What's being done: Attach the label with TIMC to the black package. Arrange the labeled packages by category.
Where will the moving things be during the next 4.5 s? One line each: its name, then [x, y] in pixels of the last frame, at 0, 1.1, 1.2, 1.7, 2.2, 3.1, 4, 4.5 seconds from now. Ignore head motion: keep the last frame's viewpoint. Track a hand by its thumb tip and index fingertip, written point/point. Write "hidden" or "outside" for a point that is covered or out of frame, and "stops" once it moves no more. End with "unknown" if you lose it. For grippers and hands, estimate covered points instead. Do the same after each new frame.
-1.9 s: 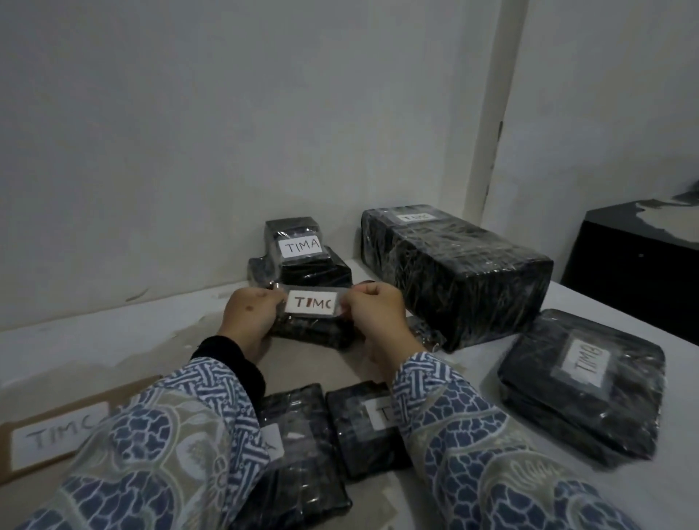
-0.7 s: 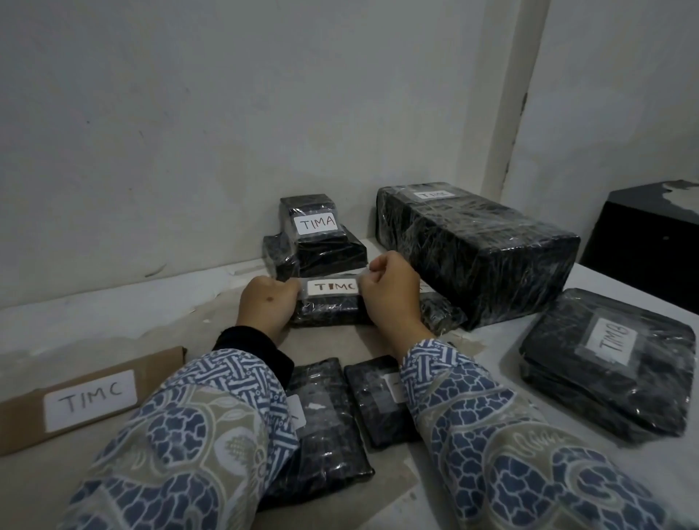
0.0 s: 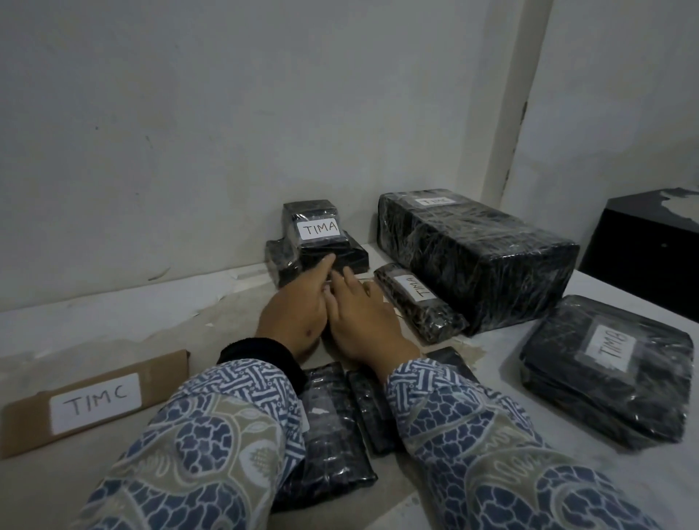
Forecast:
stepped black package labeled TIMA: [317, 239] [317, 239] [317, 239] [321, 238] [316, 236] outside outside outside
left hand: [321, 278]/[327, 246] [319, 296]/[305, 280] [320, 292]/[310, 295] [315, 238]/[309, 233] [315, 241]/[311, 238] outside/[1, 145] outside outside
right hand: [325, 289]/[333, 269] [347, 300]/[361, 301] [346, 298]/[359, 298] [345, 239]/[351, 244] [334, 254]/[318, 241] [47, 176]/[40, 177] outside outside

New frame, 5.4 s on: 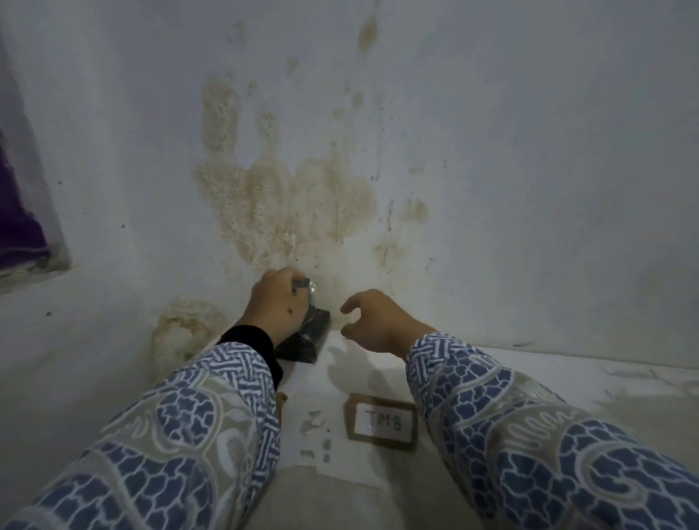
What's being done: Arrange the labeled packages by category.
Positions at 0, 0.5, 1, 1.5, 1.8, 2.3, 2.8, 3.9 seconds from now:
flat black package labeled TIMA: outside outside outside outside outside outside [634, 451] [273, 356]
left hand: [300, 286]/[300, 279] [615, 414]/[614, 385] outside outside outside outside [591, 474]/[591, 444] [216, 354]/[226, 339]
right hand: [345, 319]/[347, 306] [620, 439]/[580, 394] outside outside outside outside outside [309, 367]/[311, 372]

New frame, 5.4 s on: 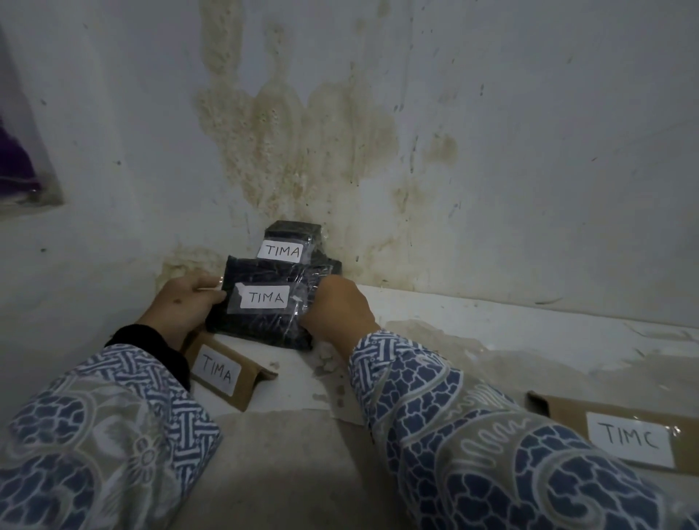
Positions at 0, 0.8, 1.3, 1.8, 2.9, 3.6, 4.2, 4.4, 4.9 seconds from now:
left hand: [224, 290]/[228, 281] [323, 280]/[325, 259] outside outside outside outside outside outside outside
right hand: [301, 309]/[307, 313] [403, 295]/[418, 263] outside outside outside outside outside outside outside

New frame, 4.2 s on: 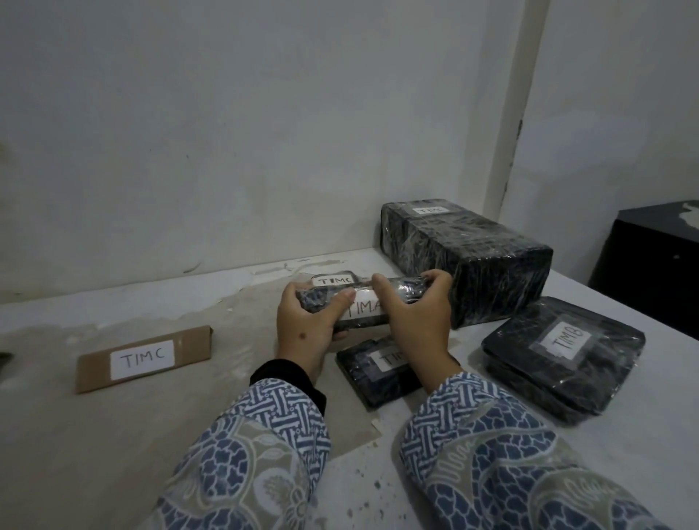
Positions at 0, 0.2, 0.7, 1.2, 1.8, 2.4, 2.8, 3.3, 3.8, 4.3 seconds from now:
black roll-shaped package labeled TIMA: [363, 303] [356, 304] [219, 329] outside outside outside outside stops
left hand: [351, 286]/[328, 281] [323, 279]/[315, 291] [149, 296]/[146, 304] outside outside outside outside outside outside outside
right hand: [376, 273]/[416, 274] [387, 267]/[410, 273] [264, 286]/[266, 306] outside outside outside outside outside outside outside/[15, 408]

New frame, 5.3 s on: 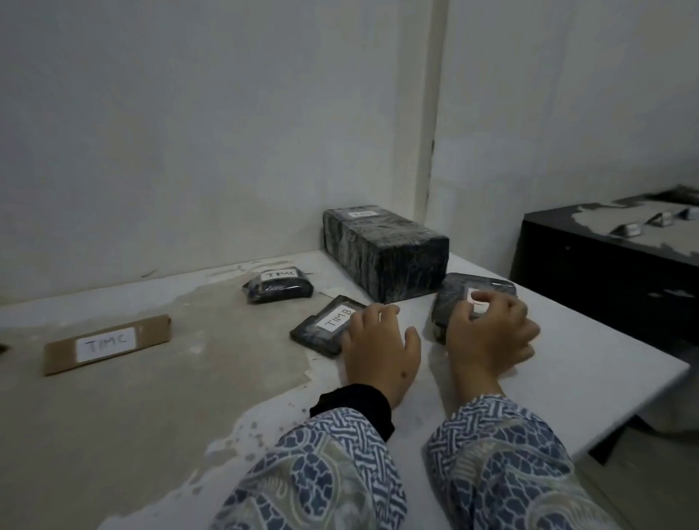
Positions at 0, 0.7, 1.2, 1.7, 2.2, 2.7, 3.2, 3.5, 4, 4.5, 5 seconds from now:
black tray-shaped package labeled TIMB: [472, 299] [457, 305] [386, 314] [196, 280] [12, 281] [25, 286] [17, 287] [11, 282] stops
small flat black package labeled TIMB: [330, 325] [330, 325] [330, 325] [330, 325] [330, 325] [330, 325] [330, 325] [330, 325] [330, 325] [327, 325] [240, 297]
left hand: [408, 322]/[395, 305] [442, 294]/[415, 289] [343, 303]/[326, 290] [90, 280]/[89, 268] outside outside outside outside [235, 306]/[237, 297] [310, 337]/[297, 325] [194, 306]/[193, 282]
right hand: [470, 307]/[475, 298] [451, 310]/[446, 310] [435, 304]/[462, 292] [219, 267]/[225, 251] [20, 249]/[40, 244] [30, 269]/[29, 271] [39, 263]/[64, 260] [81, 258]/[84, 264] [258, 285]/[272, 282] [329, 319]/[361, 301] [268, 291]/[266, 289]

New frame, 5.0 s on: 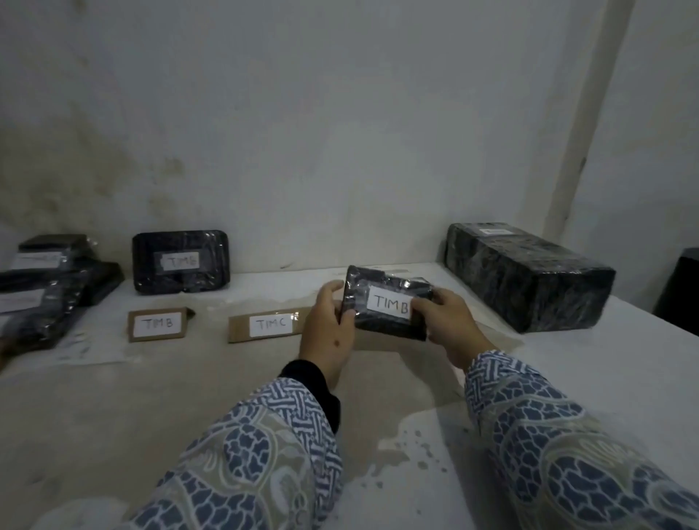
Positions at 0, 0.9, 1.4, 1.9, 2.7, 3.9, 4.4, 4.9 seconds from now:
small flat black package labeled TIMB: [387, 303] [179, 283] [177, 288] [164, 285] [164, 285] hidden hidden hidden
large black box labeled TIMC: [526, 274] [526, 274] [526, 274] [526, 274] [526, 274] [500, 266] [521, 240] [525, 253]
left hand: [350, 306]/[348, 283] [140, 280]/[149, 277] [136, 276]/[149, 281] [159, 323]/[137, 298] [125, 299]/[101, 282] [516, 258]/[491, 265] [581, 288]/[524, 244] [548, 320]/[519, 255]
right hand: [413, 300]/[410, 298] [211, 273]/[214, 272] [208, 282]/[217, 281] [170, 313]/[181, 304] [196, 291]/[214, 281] [528, 298]/[535, 267] [603, 312]/[588, 314] [590, 306]/[621, 273]

